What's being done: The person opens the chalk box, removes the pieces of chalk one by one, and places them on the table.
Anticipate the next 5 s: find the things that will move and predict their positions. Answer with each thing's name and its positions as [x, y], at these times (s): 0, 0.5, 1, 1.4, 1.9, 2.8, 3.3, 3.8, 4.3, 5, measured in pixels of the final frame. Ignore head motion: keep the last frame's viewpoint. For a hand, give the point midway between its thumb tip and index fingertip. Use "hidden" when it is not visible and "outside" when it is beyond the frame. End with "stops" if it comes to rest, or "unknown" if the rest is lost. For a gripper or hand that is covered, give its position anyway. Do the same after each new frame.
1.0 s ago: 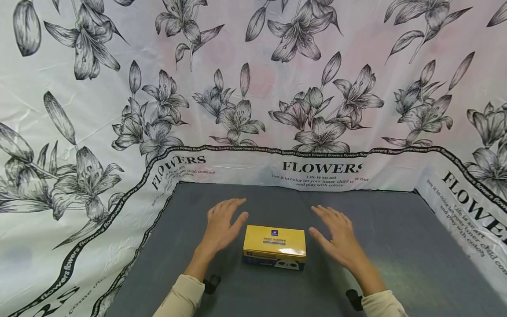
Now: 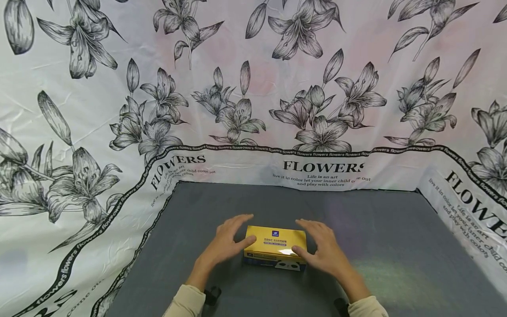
left hand: [258, 226] [260, 235] [259, 238] [258, 239] [257, 241] stops
right hand: [297, 233] [290, 236] [285, 240] [283, 243] [282, 245] [281, 248] [284, 246] [285, 246] [284, 242] [286, 234]

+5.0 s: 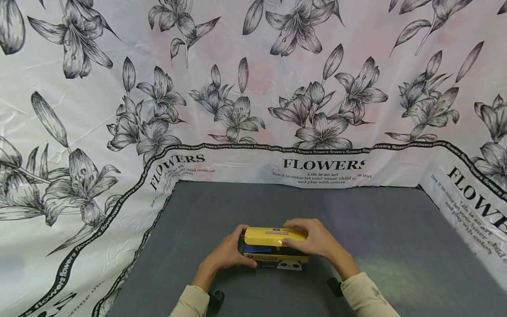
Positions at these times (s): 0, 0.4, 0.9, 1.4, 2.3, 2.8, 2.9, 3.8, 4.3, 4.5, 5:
right hand: [287, 233] [312, 230] [315, 244] [311, 238] [305, 219] [304, 216] [304, 215] [301, 222] [304, 218] [308, 218] [301, 232]

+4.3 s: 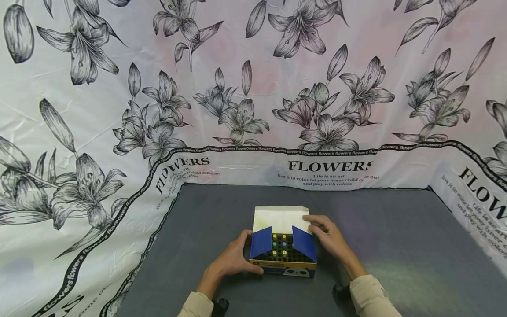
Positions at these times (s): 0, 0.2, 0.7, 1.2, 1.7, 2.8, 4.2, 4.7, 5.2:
left hand: [263, 247] [261, 246] [264, 239] [271, 239] [257, 230] [251, 245] [251, 244] [247, 242] [255, 235]
right hand: [309, 220] [314, 221] [307, 235] [302, 236] [321, 229] [325, 248] [314, 247] [321, 244] [320, 237]

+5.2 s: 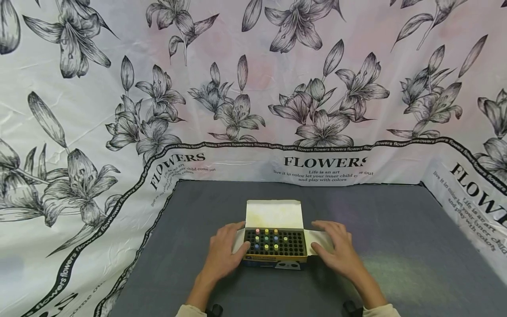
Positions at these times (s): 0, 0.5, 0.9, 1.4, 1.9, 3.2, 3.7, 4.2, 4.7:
yellow chalk stick: [285, 240] [285, 240] [285, 240] [285, 240] [285, 240] [291, 232] [307, 229] [327, 233] [344, 242]
right hand: [315, 233] [310, 234] [299, 236] [290, 238] [289, 238] [296, 224] [311, 218] [331, 221] [347, 229]

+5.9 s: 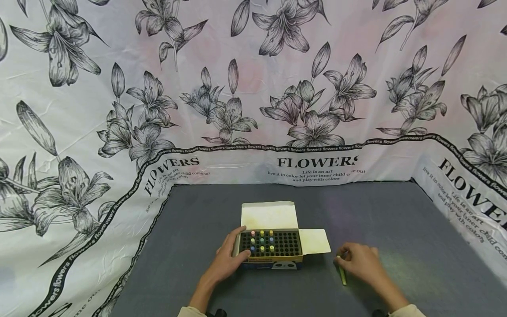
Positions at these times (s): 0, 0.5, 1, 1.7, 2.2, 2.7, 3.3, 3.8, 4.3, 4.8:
right hand: [338, 257] [338, 257] [342, 249] [331, 230] [313, 232] [292, 236] [278, 244] [275, 247] stops

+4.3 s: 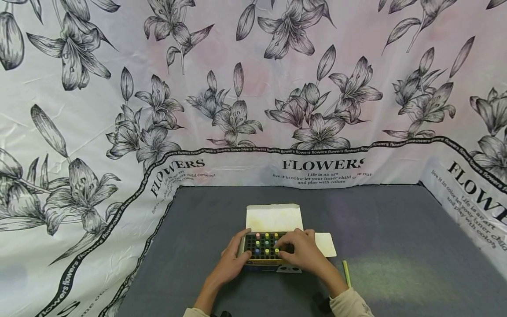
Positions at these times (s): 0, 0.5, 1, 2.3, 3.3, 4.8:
yellow chalk stick: [276, 251] [276, 250] [276, 248] [296, 235] [346, 245] [355, 276]
right hand: [279, 250] [278, 249] [279, 245] [302, 226] [349, 231] [351, 261]

